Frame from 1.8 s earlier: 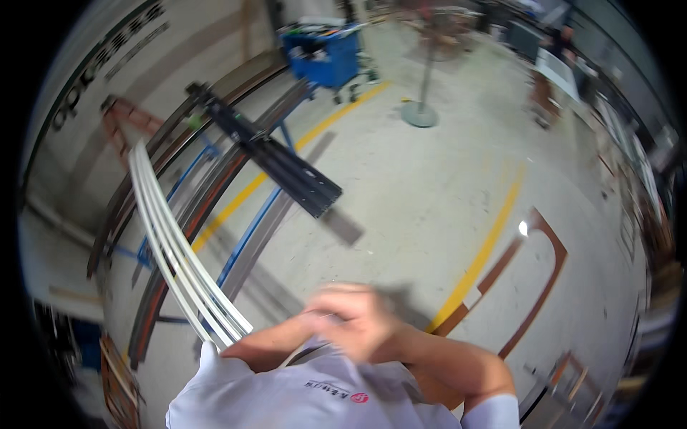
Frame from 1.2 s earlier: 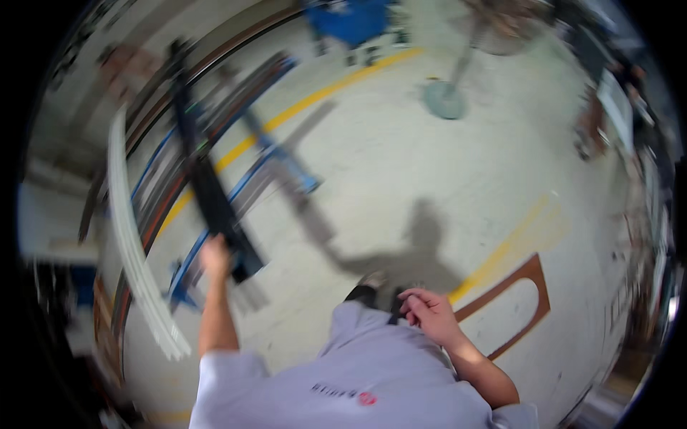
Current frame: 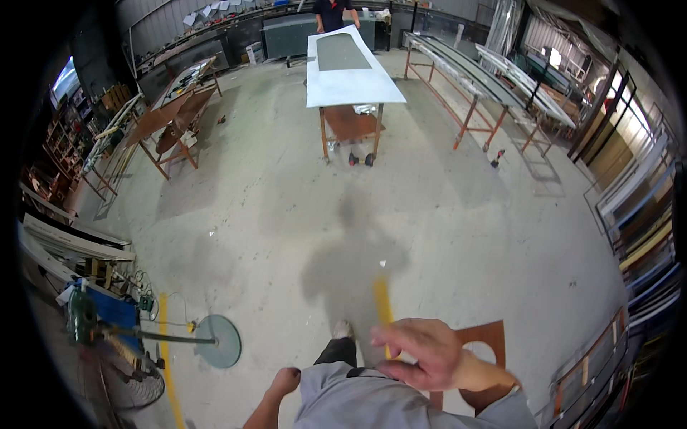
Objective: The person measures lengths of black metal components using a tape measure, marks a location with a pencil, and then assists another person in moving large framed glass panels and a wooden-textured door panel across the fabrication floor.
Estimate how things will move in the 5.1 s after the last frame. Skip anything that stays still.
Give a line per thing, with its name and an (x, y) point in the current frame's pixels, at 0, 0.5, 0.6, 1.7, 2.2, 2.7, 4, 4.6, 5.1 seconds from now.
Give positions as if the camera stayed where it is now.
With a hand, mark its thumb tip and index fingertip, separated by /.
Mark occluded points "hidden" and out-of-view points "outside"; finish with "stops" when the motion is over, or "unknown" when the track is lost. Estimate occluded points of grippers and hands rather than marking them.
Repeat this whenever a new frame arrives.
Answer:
wood-grain door panel with white back and arched cutout: (347, 75) (347, 75) (347, 75) (349, 67) (350, 61) (352, 53) (329, 29) (332, 15) (337, 19)
left hand: (300, 376)/(300, 376) (319, 214)/(321, 217) (317, 199)/(320, 204) (295, 137)/(298, 139) (295, 136)/(298, 135) (299, 108)/(300, 109) (314, 15)/(314, 16) (341, 12)/(338, 11) (348, 12)/(343, 14)
right hand: (384, 361)/(377, 339) (396, 208)/(392, 209) (395, 174)/(392, 178) (418, 123)/(415, 124) (422, 111)/(419, 111) (422, 108)/(420, 108) (378, 122)/(377, 120) (352, 22)/(359, 23) (348, 18)/(354, 17)

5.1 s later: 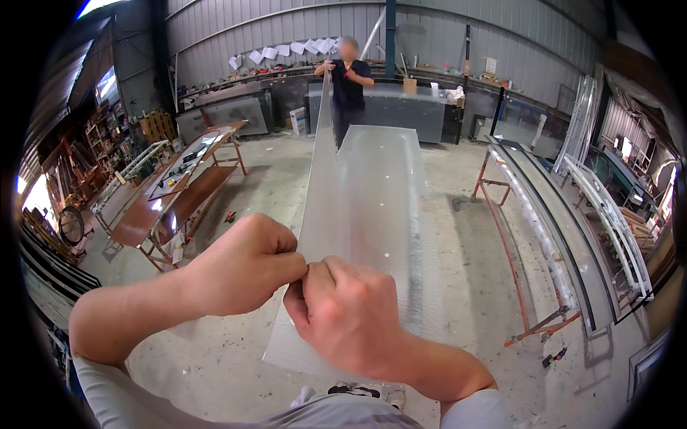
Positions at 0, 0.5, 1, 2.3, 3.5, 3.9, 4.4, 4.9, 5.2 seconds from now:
wood-grain door panel with white back and arched cutout: (320, 193) (287, 184) (281, 164) (346, 179) (365, 234) (362, 238) (357, 233) (337, 241) (331, 246)
left hand: (297, 265)/(269, 280) (296, 240)/(277, 258) (304, 222)/(289, 242) (281, 293)/(284, 295) (245, 300)/(248, 302) (244, 310)/(248, 312) (246, 312)/(250, 313) (252, 331)/(256, 331) (248, 333)/(252, 334)
right hand: (299, 287)/(319, 294) (297, 254)/(312, 261) (301, 240)/(315, 243) (456, 142)/(457, 159) (495, 330)/(492, 335) (485, 343)/(483, 347) (503, 328)/(501, 333) (533, 294)/(528, 301) (507, 312)/(501, 312)

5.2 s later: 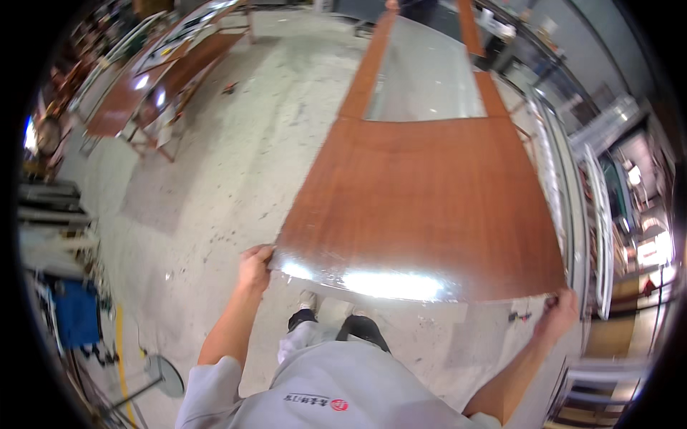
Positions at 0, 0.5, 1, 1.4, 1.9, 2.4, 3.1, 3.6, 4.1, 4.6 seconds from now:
wood-grain door panel with white back and arched cutout: (422, 159) (406, 165) (410, 154) (403, 146) (455, 141) (451, 119) (417, 135) (402, 139) (405, 140) (397, 144)
left hand: (272, 249)/(276, 249) (261, 238)/(265, 242) (270, 238)/(275, 241) (268, 228)/(274, 232) (294, 237)/(298, 240) (297, 247)/(303, 248) (295, 265)/(300, 267) (297, 265)/(302, 267) (301, 267)/(305, 270) (303, 270)/(308, 273)
right hand: (565, 291)/(561, 288) (527, 276)/(523, 276) (531, 271)/(532, 273) (523, 251)/(523, 252) (603, 248)/(600, 248) (647, 263)/(646, 267) (639, 289)/(638, 294) (644, 292)/(643, 296) (630, 322)/(631, 317) (617, 353)/(630, 333)

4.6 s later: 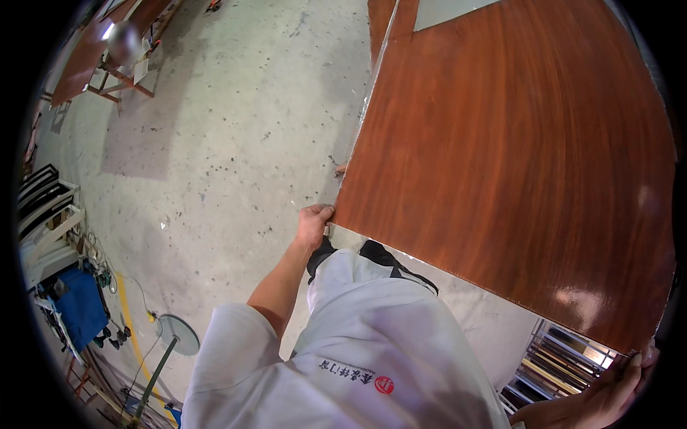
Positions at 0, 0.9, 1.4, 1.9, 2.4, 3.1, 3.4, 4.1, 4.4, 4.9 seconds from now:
wood-grain door panel with white back and arched cutout: (499, 97) (506, 87) (503, 98) (492, 100) (484, 109) (485, 110) (485, 112) (475, 124) (475, 126) (474, 130)
left hand: (331, 210)/(336, 212) (329, 211)/(333, 217) (331, 211)/(335, 215) (330, 212)/(333, 218) (326, 214)/(329, 221) (322, 217)/(325, 221) (320, 220)/(323, 223) (320, 219)/(322, 221) (321, 219)/(321, 221) (319, 228)/(318, 223)
right hand: (640, 353)/(647, 343) (645, 341)/(640, 349) (640, 333)/(642, 329) (628, 290)/(627, 296) (609, 292)/(608, 295) (588, 293)/(589, 295) (580, 294)/(581, 294) (575, 287)/(575, 284) (572, 286)/(573, 283) (566, 275)/(565, 277)

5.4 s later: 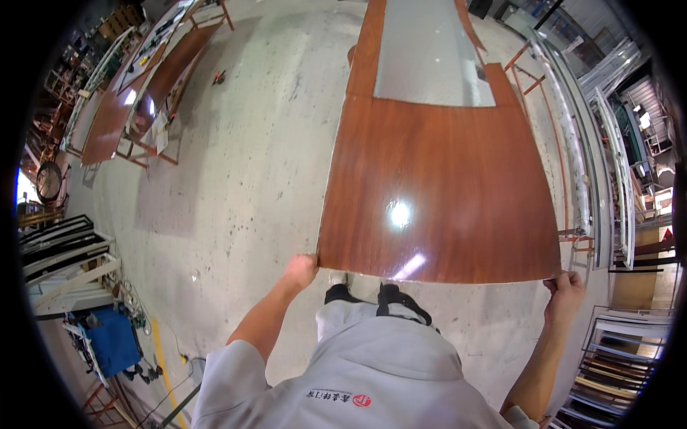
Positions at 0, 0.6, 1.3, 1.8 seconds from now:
left hand: (315, 268)/(314, 266) (308, 267)/(305, 266) (301, 269)/(297, 266) (297, 269)/(293, 265)
right hand: (562, 273)/(560, 278) (540, 276)/(539, 278) (512, 281)/(513, 282) (494, 284)/(494, 285)

